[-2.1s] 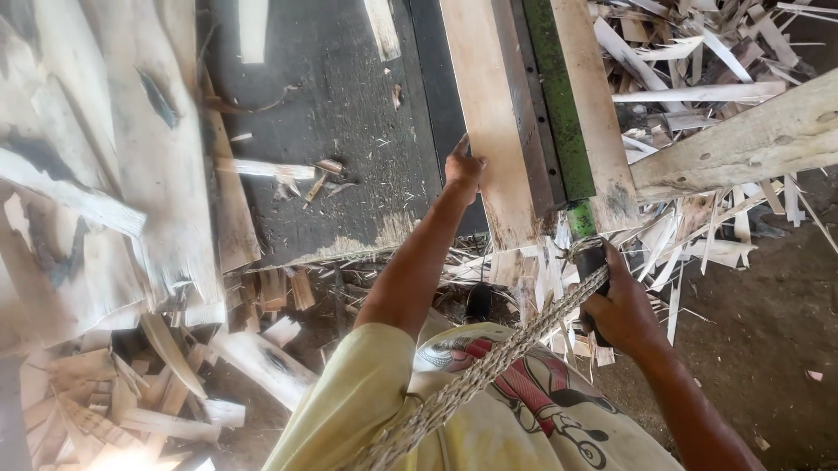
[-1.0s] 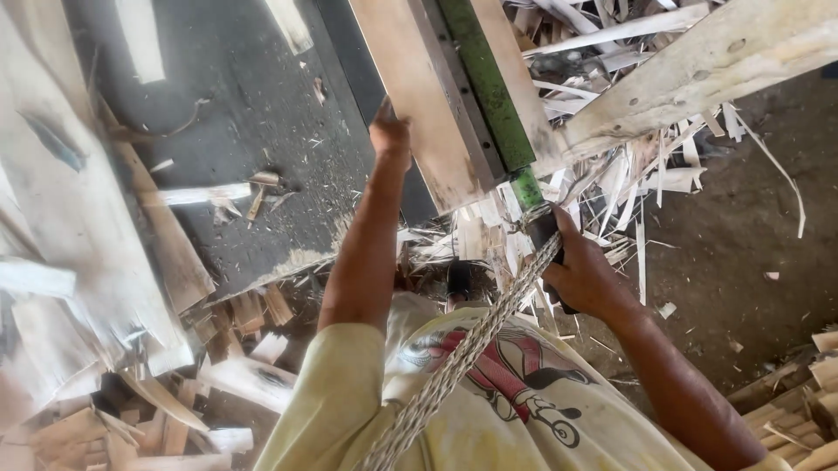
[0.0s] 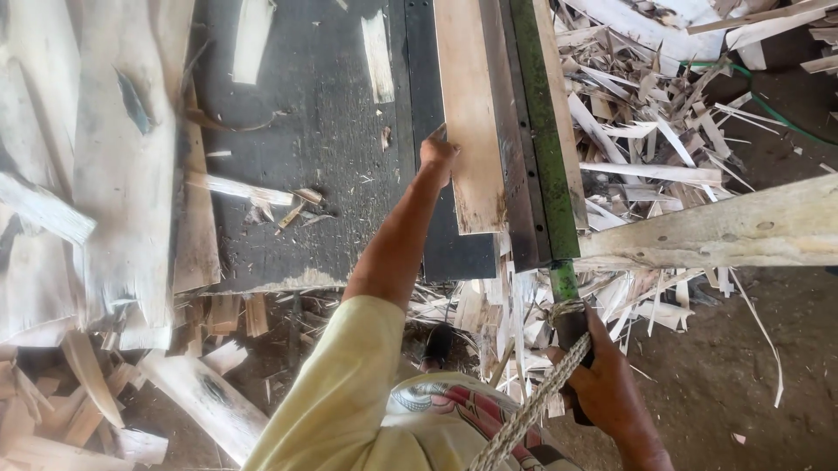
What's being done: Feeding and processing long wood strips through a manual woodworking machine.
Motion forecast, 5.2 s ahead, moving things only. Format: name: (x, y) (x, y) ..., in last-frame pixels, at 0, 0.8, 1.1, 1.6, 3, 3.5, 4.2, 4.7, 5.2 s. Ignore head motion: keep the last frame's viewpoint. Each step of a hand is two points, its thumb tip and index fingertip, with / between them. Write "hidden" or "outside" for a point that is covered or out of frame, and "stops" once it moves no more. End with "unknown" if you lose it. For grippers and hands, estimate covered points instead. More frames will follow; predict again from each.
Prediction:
long pale wood veneer strip: (470, 105) (478, 113) (474, 108) (480, 127) (414, 189) (401, 200) (396, 154) (421, 163) (387, 168)
green cutter blade lever with black handle: (550, 157) (547, 147) (550, 142) (557, 144) (550, 321) stops
left hand: (457, 150)/(445, 126) (463, 140)/(451, 115) (466, 138)/(450, 114) (464, 132)/(458, 119) (413, 209)/(407, 184) (400, 241)/(392, 213) (411, 233)/(394, 212) (406, 232)/(403, 203) (370, 232)/(359, 185)
right hand: (550, 352)/(586, 303) (556, 349)/(588, 307) (545, 345)/(583, 299) (547, 340)/(580, 303) (505, 344)/(511, 305) (437, 336)/(440, 332) (431, 331)/(434, 303) (431, 329)/(425, 308) (414, 331)/(401, 316)

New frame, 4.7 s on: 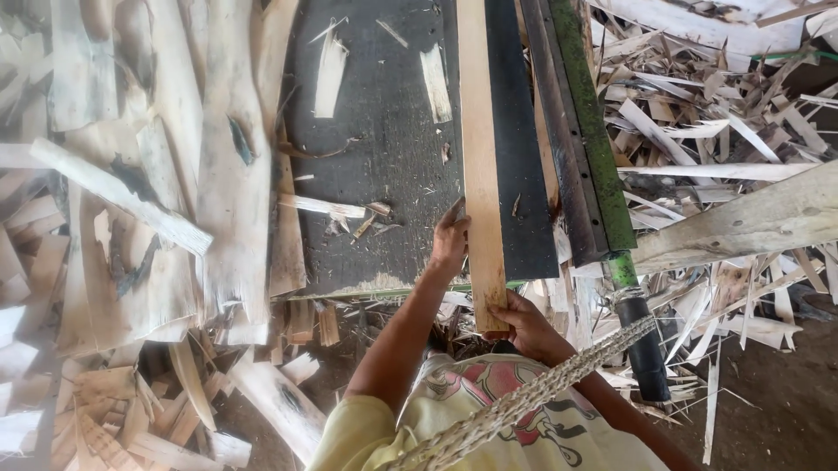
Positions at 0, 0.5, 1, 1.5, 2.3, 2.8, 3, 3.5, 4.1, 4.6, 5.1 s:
long pale wood veneer strip: (481, 160) (455, 158) (308, 256) (232, 117) (514, 168) (518, 132) (517, 116) (523, 126) (523, 148) (525, 151) (493, 165)
green cutter blade lever with black handle: (597, 150) (597, 150) (597, 150) (597, 150) (597, 150) (598, 139) (588, 142) (577, 163) (578, 175) (571, 180) (571, 153)
left hand: (468, 221)/(464, 199) (441, 211)/(431, 176) (165, 347)/(231, 328) (228, 263)/(237, 241) (512, 268)/(501, 244) (526, 245)/(504, 206) (527, 224)/(507, 186) (528, 218)/(509, 183) (518, 215)/(509, 181) (516, 204)/(511, 167) (492, 299)/(486, 267)
right hand: (494, 306)/(486, 292) (480, 298)/(466, 290) (449, 180)/(477, 126) (403, 169)/(407, 168) (629, 281)/(608, 271) (613, 334)/(642, 265) (612, 333)/(641, 270) (589, 326)/(616, 287) (593, 327)/(613, 287) (571, 322)/(589, 296) (583, 329)/(600, 294)

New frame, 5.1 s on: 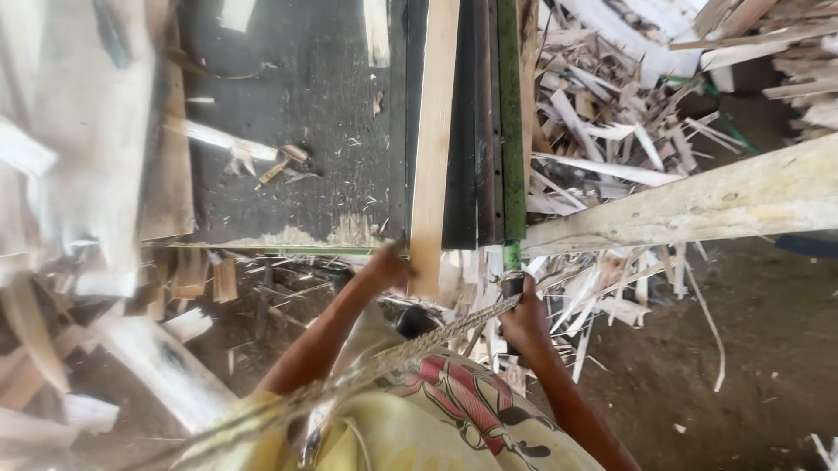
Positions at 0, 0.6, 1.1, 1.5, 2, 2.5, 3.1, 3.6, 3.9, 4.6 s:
long pale wood veneer strip: (433, 137) (372, 143) (134, 253) outside hidden hidden hidden hidden hidden hidden
wide veneer sheet with dark stains: (529, 85) (529, 85) (529, 85) (529, 85) (529, 85) (529, 85) (499, 110) (546, 75) (608, 2) outside
left hand: (417, 277)/(414, 244) (387, 273)/(392, 262) (179, 298)/(181, 288) outside (189, 306)/(207, 302) (392, 181)/(379, 167) (408, 188)/(379, 175) (410, 189)/(383, 173) (413, 186)/(388, 169) (367, 63)/(362, 45)
right hand: (501, 311)/(519, 279) (449, 324)/(440, 306) (390, 331)/(389, 323) outside (331, 343)/(333, 335) (479, 276)/(480, 271) (501, 213)/(497, 214) (567, 138)/(554, 152) (649, 57)/(642, 67) (509, 176)/(509, 166)

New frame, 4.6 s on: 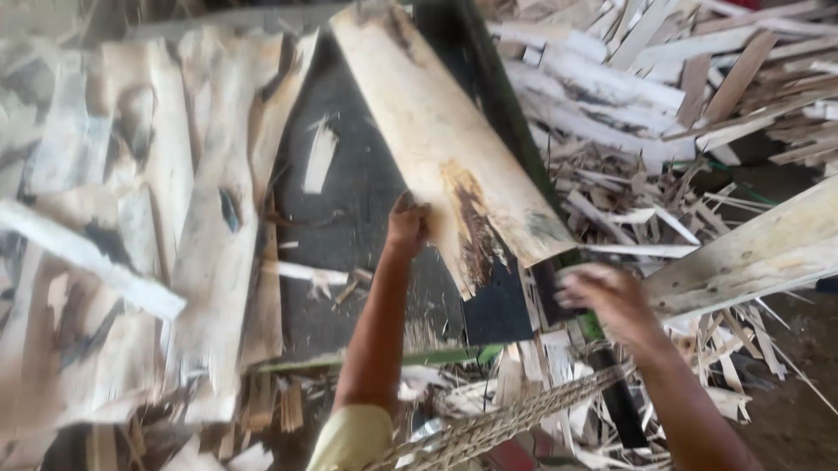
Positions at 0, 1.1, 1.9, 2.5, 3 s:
green cutter blade lever with black handle: (540, 183) (549, 218) (534, 226) (526, 237) (524, 234)
wide veneer sheet with dark stains: (443, 144) (465, 231) (479, 237) stops
left hand: (423, 207)/(414, 193) (445, 322)/(429, 294) (472, 304)/(457, 275) (474, 287)/(459, 262) (473, 282)/(458, 258)
right hand: (573, 282)/(569, 273) (591, 399)/(609, 357) (576, 397)/(584, 340) (571, 409)/(583, 352) (572, 410)/(582, 349)

